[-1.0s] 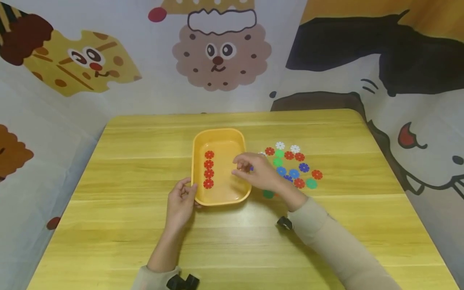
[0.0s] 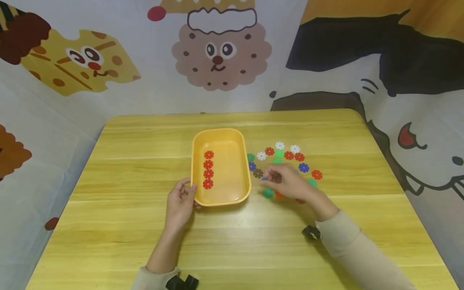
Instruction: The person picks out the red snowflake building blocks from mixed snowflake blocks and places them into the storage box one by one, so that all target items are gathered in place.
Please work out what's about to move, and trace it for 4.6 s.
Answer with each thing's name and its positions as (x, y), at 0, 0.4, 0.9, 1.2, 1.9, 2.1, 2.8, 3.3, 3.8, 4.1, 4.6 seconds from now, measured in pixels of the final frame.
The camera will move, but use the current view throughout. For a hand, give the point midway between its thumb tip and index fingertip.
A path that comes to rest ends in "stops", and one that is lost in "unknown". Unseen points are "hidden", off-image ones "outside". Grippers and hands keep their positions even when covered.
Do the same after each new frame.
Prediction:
red snowflake block: (300, 201) (300, 201) (300, 201) (301, 196) (303, 193) (304, 195) (303, 197) (295, 192) (277, 184) (262, 185) (242, 182)
right hand: (265, 184) (278, 187) (296, 196) (303, 201) (302, 199) (303, 200) (302, 202) (294, 195) (275, 188) (260, 189) (241, 186)

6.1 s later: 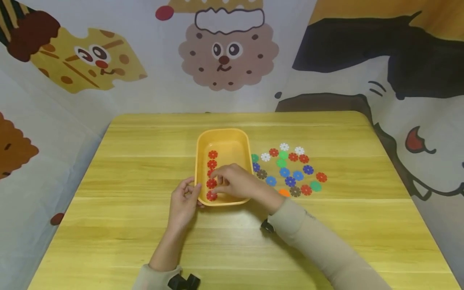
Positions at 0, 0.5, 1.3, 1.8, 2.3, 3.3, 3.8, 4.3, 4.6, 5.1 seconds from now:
red snowflake block: (274, 152) (274, 152) (274, 152) (274, 152) (274, 152) (274, 152) (274, 153) (269, 149) (262, 145) (247, 144)
right hand: (212, 187) (229, 166) (261, 152) (273, 150) (273, 152) (275, 153) (272, 155) (268, 150) (261, 146) (246, 146)

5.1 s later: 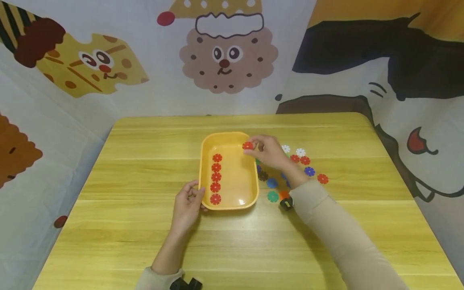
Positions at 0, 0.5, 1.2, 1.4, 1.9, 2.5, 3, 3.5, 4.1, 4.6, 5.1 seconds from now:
red snowflake block: (248, 146) (237, 159) stops
red snowflake block: (295, 159) (295, 159) (295, 159) (295, 159) hidden hidden (294, 158) (295, 158) (291, 159) (278, 154) (264, 154)
right hand: (246, 148) (238, 146) (253, 146) (258, 148) (270, 153) (286, 158) (295, 159) (295, 161) (291, 160) (278, 157) (264, 156)

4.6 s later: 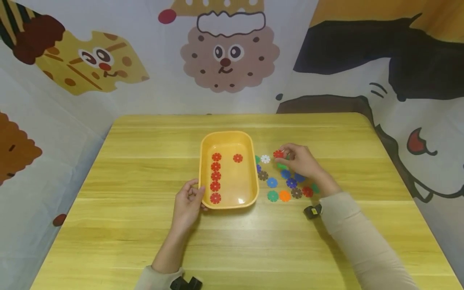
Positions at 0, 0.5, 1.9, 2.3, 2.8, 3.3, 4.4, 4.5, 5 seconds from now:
red snowflake block: (278, 154) (264, 154) (237, 166) stops
right hand: (278, 157) (264, 155) (247, 154) (233, 165) (238, 174) (241, 158) (280, 159) (284, 160) (299, 160)

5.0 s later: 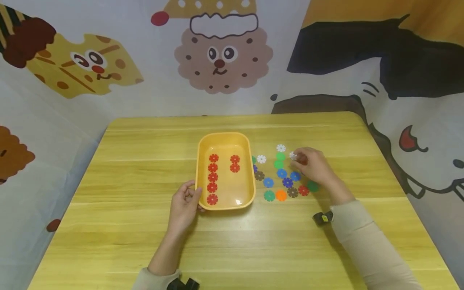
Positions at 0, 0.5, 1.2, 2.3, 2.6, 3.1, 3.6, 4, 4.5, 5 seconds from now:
red snowflake block: (303, 160) (303, 161) (310, 159) (269, 155) (252, 158) (237, 169) (239, 184) (238, 182) (235, 177) (237, 169)
right hand: (294, 159) (304, 161) (309, 159) (268, 157) (253, 161) (237, 168) (236, 166) (238, 187) (235, 183) (244, 162)

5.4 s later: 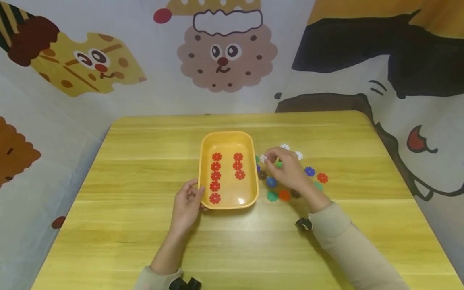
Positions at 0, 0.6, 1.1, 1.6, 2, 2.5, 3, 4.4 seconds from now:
red snowflake block: (322, 178) hidden hidden (323, 175) (324, 173) (324, 170) (311, 166) (249, 166)
right hand: (266, 159) (289, 160) (308, 161) (321, 175) (324, 176) (323, 171) (310, 167) (249, 169)

